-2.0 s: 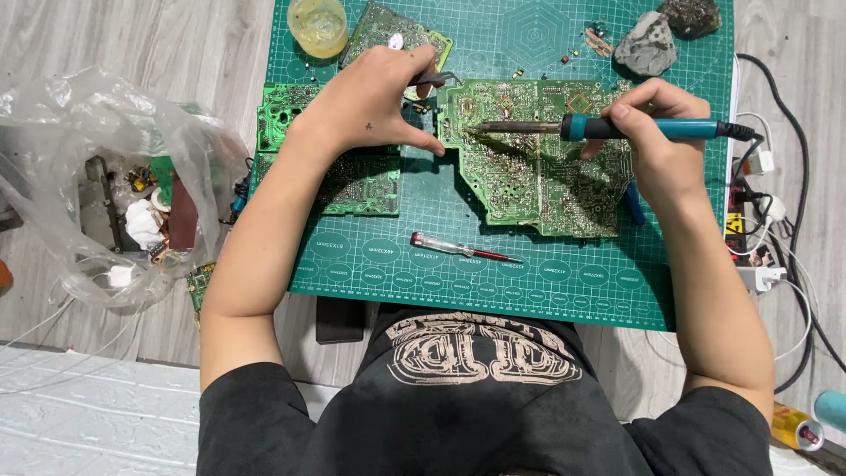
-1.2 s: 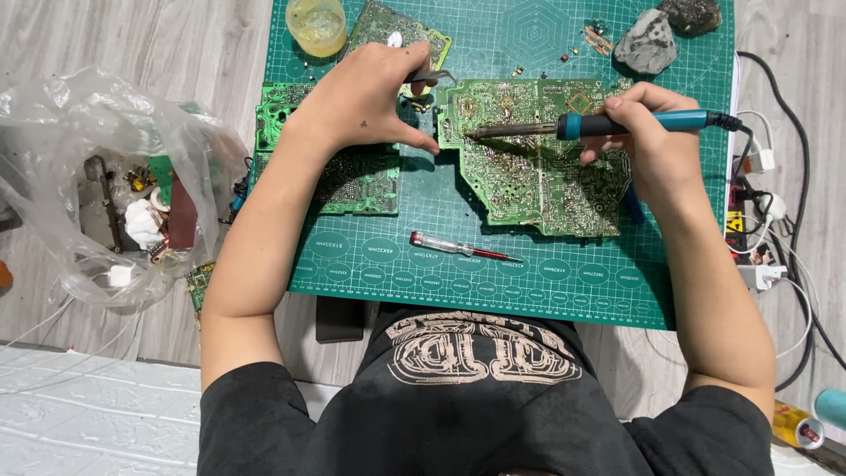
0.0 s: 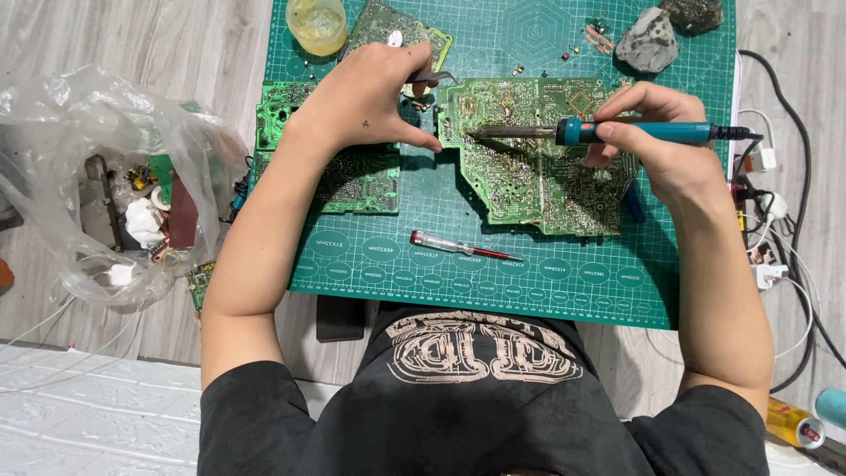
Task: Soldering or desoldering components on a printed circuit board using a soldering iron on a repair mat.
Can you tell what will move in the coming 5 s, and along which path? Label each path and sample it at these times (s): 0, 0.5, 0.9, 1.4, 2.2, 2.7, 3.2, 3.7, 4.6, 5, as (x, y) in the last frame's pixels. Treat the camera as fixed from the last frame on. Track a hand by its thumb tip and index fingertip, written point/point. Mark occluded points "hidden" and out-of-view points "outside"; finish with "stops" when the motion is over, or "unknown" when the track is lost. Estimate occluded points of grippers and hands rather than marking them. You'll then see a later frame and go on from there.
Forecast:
curved metal tweezers: (427, 75) (425, 75) (425, 74) (424, 74) (417, 60) (417, 59) (416, 61) (418, 60) (431, 84) (428, 82)
left hand: (433, 147)/(411, 80) (428, 140)/(408, 80) (424, 134)/(409, 80) (419, 122)/(408, 76) (404, 84)/(404, 59) (405, 83)/(405, 58) (403, 83)/(405, 59) (405, 82)/(405, 58) (426, 149)/(453, 44) (424, 151)/(456, 33)
right hand: (598, 131)/(603, 120) (614, 118)/(611, 113) (606, 120)/(606, 115) (615, 101)/(611, 113) (618, 97)/(615, 116) (617, 96)/(615, 117) (615, 100)/(613, 118) (615, 100)/(613, 116) (610, 103)/(608, 116) (606, 106)/(605, 119)

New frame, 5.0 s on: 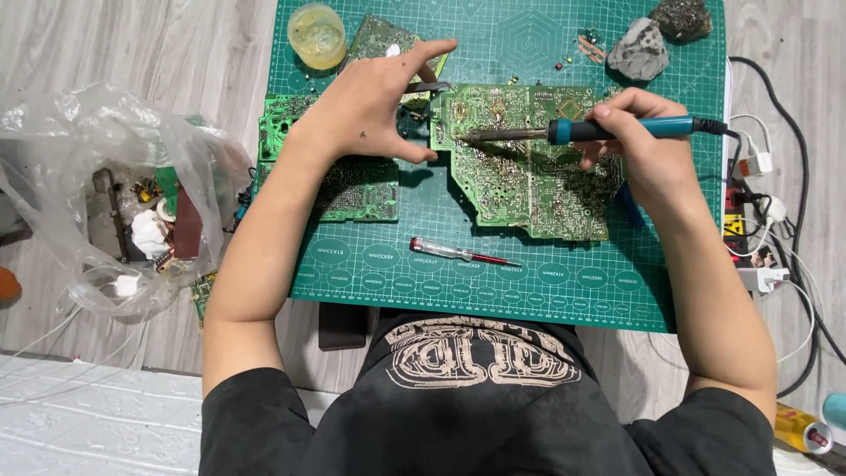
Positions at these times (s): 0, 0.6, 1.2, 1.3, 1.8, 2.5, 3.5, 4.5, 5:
teal and black soldering iron: (590, 131) (589, 130) (590, 130) (590, 130) (587, 129) (590, 131) (641, 113) (643, 105) (641, 105)
curved metal tweezers: (423, 87) (420, 73) (417, 68) (417, 65) (422, 72) (420, 63) (435, 81) (454, 101) (456, 103)
left hand: (420, 155)/(450, 40) (441, 112)/(443, 31) (417, 74)/(416, 56) (418, 69)/(414, 52) (419, 78)/(423, 66) (418, 74)/(427, 56) (430, 75)/(430, 73) (450, 101)/(457, 91) (457, 104)/(461, 93)
right hand: (598, 111)/(597, 123) (599, 111)/(597, 124) (601, 109)/(598, 124) (599, 110)/(594, 124) (598, 112)/(593, 123) (600, 109)/(600, 128) (688, 68)/(656, 98) stops

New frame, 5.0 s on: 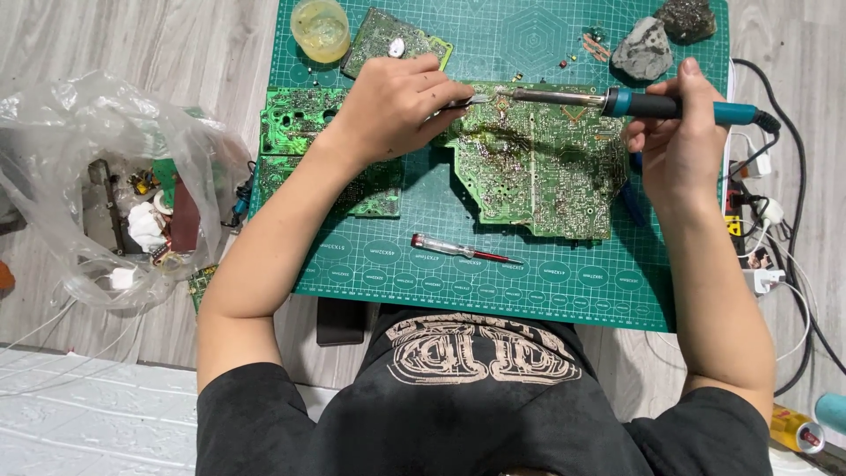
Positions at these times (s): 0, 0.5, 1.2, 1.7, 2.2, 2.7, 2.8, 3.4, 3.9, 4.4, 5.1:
curved metal tweezers: (460, 102) (461, 101) (456, 99) (456, 100) (457, 101) (459, 102) (458, 101) (460, 103) (461, 106) (462, 102) (449, 77)
left hand: (461, 103)/(465, 92) (461, 105)/(465, 91) (461, 101)/(460, 91) (459, 102)/(460, 89) (461, 102)/(460, 91) (459, 103)/(461, 92) (459, 105)/(460, 94) (458, 104)/(462, 94) (459, 108)/(463, 96) (460, 104)/(464, 94) (446, 74)/(449, 72)
right hand: (696, 67)/(662, 93) (688, 69)/(658, 92) (681, 71)/(655, 93) (685, 72)/(658, 95) (682, 73)/(657, 95) (683, 71)/(656, 94) (682, 73)/(655, 96) (686, 73)/(661, 92) (682, 71)/(660, 93) stops

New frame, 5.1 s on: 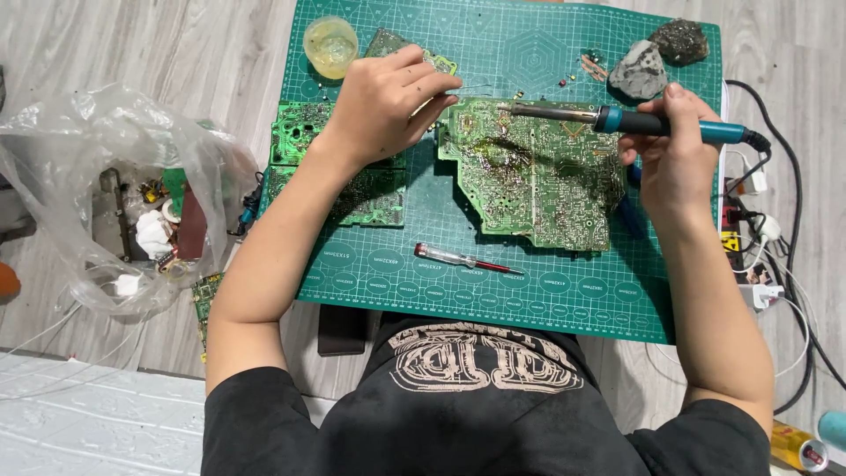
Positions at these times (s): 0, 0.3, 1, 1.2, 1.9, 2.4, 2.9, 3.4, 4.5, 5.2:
teal and black soldering iron: (636, 123) (633, 126) (610, 135) (606, 135) (594, 136) stops
right hand: (676, 91)/(652, 109) (673, 92)/(649, 112) (654, 101)/(617, 122) (646, 105)/(612, 122) (634, 108)/(597, 124) stops

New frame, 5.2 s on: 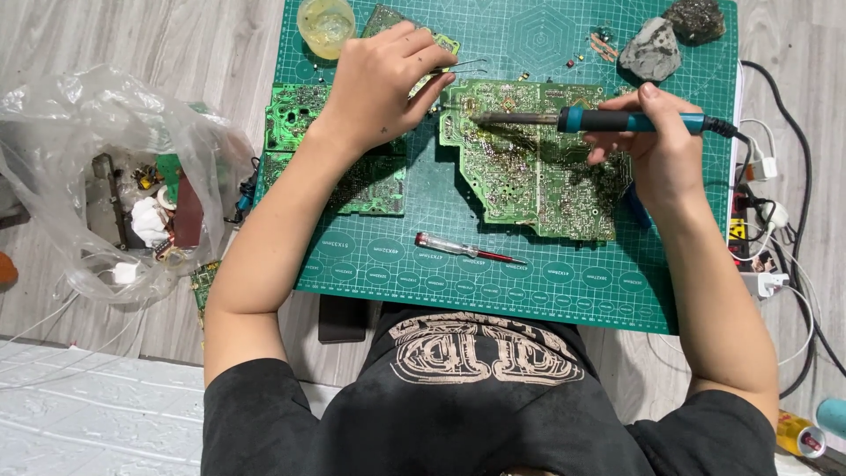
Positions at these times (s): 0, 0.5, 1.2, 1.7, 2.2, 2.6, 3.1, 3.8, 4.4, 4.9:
teal and black soldering iron: (599, 120) (599, 120) (607, 121) (604, 125) (606, 123) (605, 124) (606, 125) (625, 124) (652, 123) (661, 127)
curved metal tweezers: (446, 67) (445, 70) (444, 68) (443, 69) (443, 69) (442, 69) (442, 69) (440, 69) (444, 71) (447, 85)
left hand: (446, 66)/(447, 63) (447, 69)/(445, 64) (446, 68)/(444, 63) (445, 69)/(442, 63) (445, 69)/(442, 63) (443, 68)/(441, 63) (444, 68)/(442, 64) (443, 67)/(441, 63) (442, 69)/(443, 65) (452, 83)/(449, 78)
right hand: (643, 91)/(605, 108) (643, 91)/(605, 106) (651, 91)/(613, 108) (647, 94)/(609, 110) (649, 94)/(611, 111) (647, 96)/(611, 111) (647, 96)/(612, 113) (654, 92)/(644, 107) (695, 79)/(672, 97) (710, 78)/(682, 99)

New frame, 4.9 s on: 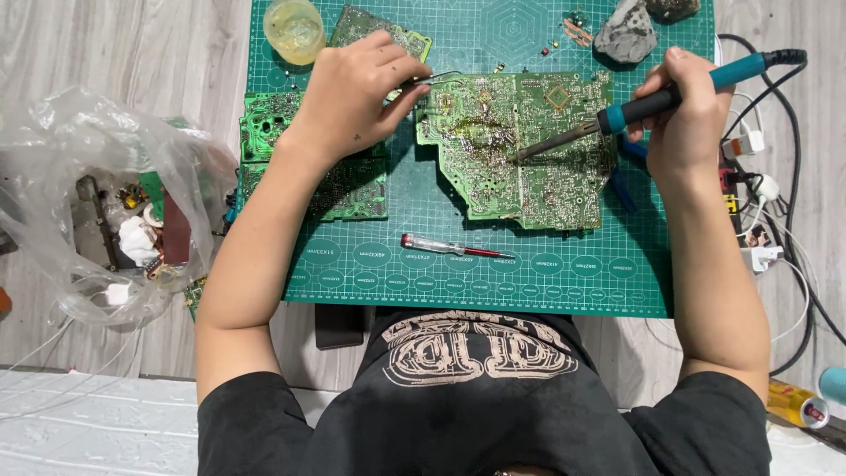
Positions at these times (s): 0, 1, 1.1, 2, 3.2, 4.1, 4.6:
right hand: (683, 54)/(658, 77) (688, 54)/(661, 90) (684, 54)/(656, 94) (676, 56)/(650, 94) (686, 53)/(656, 91) stops

